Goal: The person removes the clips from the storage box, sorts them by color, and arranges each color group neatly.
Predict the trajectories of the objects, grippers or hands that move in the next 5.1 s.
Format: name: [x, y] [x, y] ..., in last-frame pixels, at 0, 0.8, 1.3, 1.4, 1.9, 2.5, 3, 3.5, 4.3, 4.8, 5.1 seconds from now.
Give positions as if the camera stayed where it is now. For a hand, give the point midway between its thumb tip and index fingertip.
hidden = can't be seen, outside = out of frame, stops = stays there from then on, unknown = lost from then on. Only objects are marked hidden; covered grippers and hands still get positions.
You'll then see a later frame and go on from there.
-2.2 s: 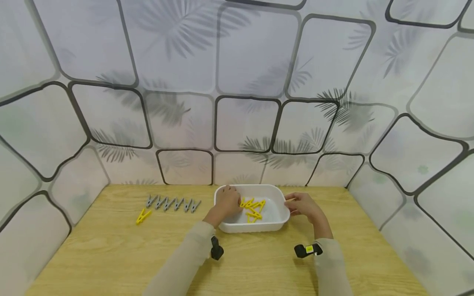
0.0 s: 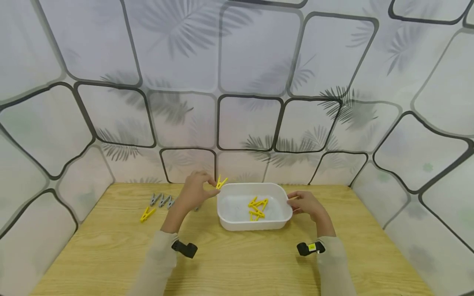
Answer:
yellow clothespin: [221, 183] [171, 198] [161, 206] [160, 206] [158, 211] [158, 214] stops
left hand: [217, 190] [169, 204] [158, 213] [157, 214] [155, 218] [156, 221] [153, 222] [156, 219] [180, 202] [207, 194] [221, 195]

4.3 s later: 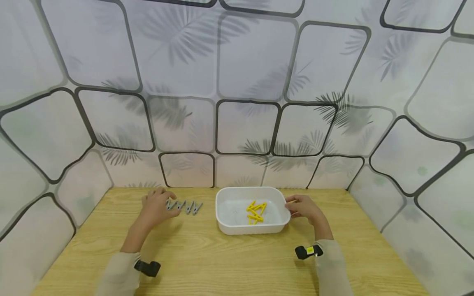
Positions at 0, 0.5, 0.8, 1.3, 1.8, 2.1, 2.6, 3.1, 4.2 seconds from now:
yellow clothespin: [253, 220] [253, 220] [253, 220] [253, 220] [253, 220] [253, 220] [252, 219] [252, 218] [245, 209]
left hand: [178, 205] [205, 197] [219, 198] [241, 209] [249, 221] [249, 220] [249, 219] [248, 219] [242, 212]

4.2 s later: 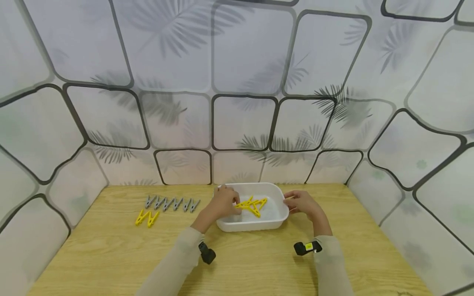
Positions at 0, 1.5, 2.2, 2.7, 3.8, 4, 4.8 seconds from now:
yellow clothespin: [243, 206] [182, 191] [165, 210] [163, 215] [162, 217] stops
left hand: [240, 209] [181, 197] [163, 215] [161, 221] [162, 223] [162, 221] [177, 208]

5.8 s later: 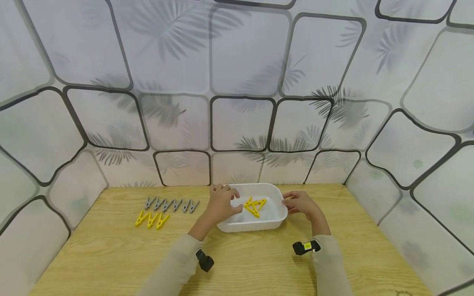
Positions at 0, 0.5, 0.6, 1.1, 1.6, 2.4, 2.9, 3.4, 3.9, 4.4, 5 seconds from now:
yellow clothespin: [250, 203] [250, 203] [250, 203] [250, 203] [249, 202] [246, 201] [237, 194] [210, 186] [188, 189] [177, 201] [173, 214]
left hand: [240, 202] [244, 204] [244, 204] [243, 204] [244, 206] [240, 204] [231, 198] [204, 192] [181, 197] [171, 208] [167, 221]

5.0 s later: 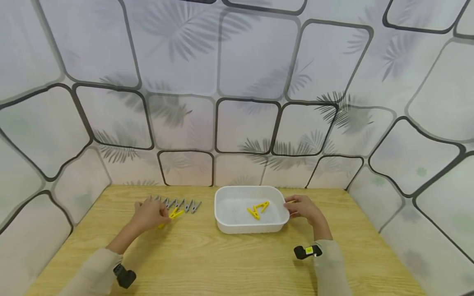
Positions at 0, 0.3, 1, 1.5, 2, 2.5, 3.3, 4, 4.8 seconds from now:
left hand: [169, 221] [168, 223] [166, 229] [167, 229] [169, 226] [179, 214] [237, 201] [252, 213] [251, 211]

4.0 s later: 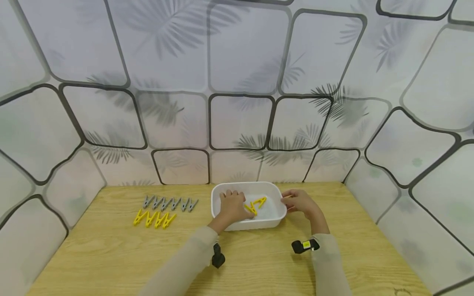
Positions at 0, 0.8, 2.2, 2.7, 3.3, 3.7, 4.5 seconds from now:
yellow clothespin: [251, 209] [250, 207] [246, 207] [241, 200] [208, 186] [193, 194] [182, 213]
left hand: [249, 209] [248, 208] [244, 209] [239, 200] [207, 188] [193, 196] [181, 215]

